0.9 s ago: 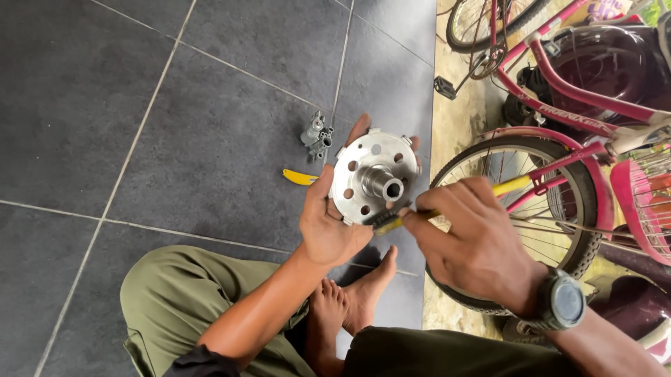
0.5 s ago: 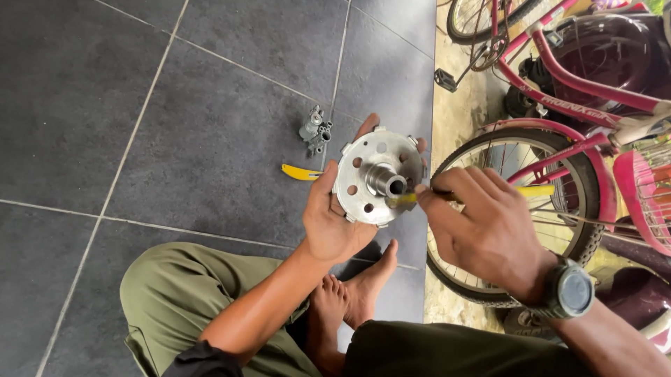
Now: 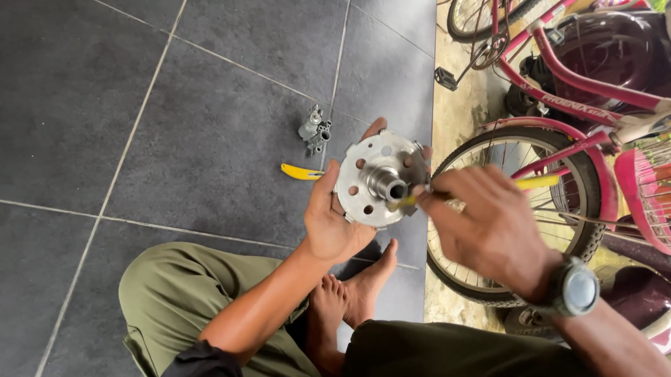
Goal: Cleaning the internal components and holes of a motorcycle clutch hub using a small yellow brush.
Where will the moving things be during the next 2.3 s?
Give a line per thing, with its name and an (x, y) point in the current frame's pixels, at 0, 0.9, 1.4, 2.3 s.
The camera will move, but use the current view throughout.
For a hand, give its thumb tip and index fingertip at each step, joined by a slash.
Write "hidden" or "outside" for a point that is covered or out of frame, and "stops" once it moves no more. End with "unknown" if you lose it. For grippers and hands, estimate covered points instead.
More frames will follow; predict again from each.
silver metal clutch hub: (382, 179) (374, 180) (391, 190) (396, 187)
small yellow brush: (472, 193) (491, 193) (490, 183) (500, 174)
left hand: (339, 161)/(385, 121) (325, 153)/(378, 120) (346, 165)/(398, 147) (350, 171)/(401, 156)
right hand: (439, 193)/(425, 196) (445, 201)/(443, 196) (449, 191)/(432, 195) (453, 187)/(444, 188)

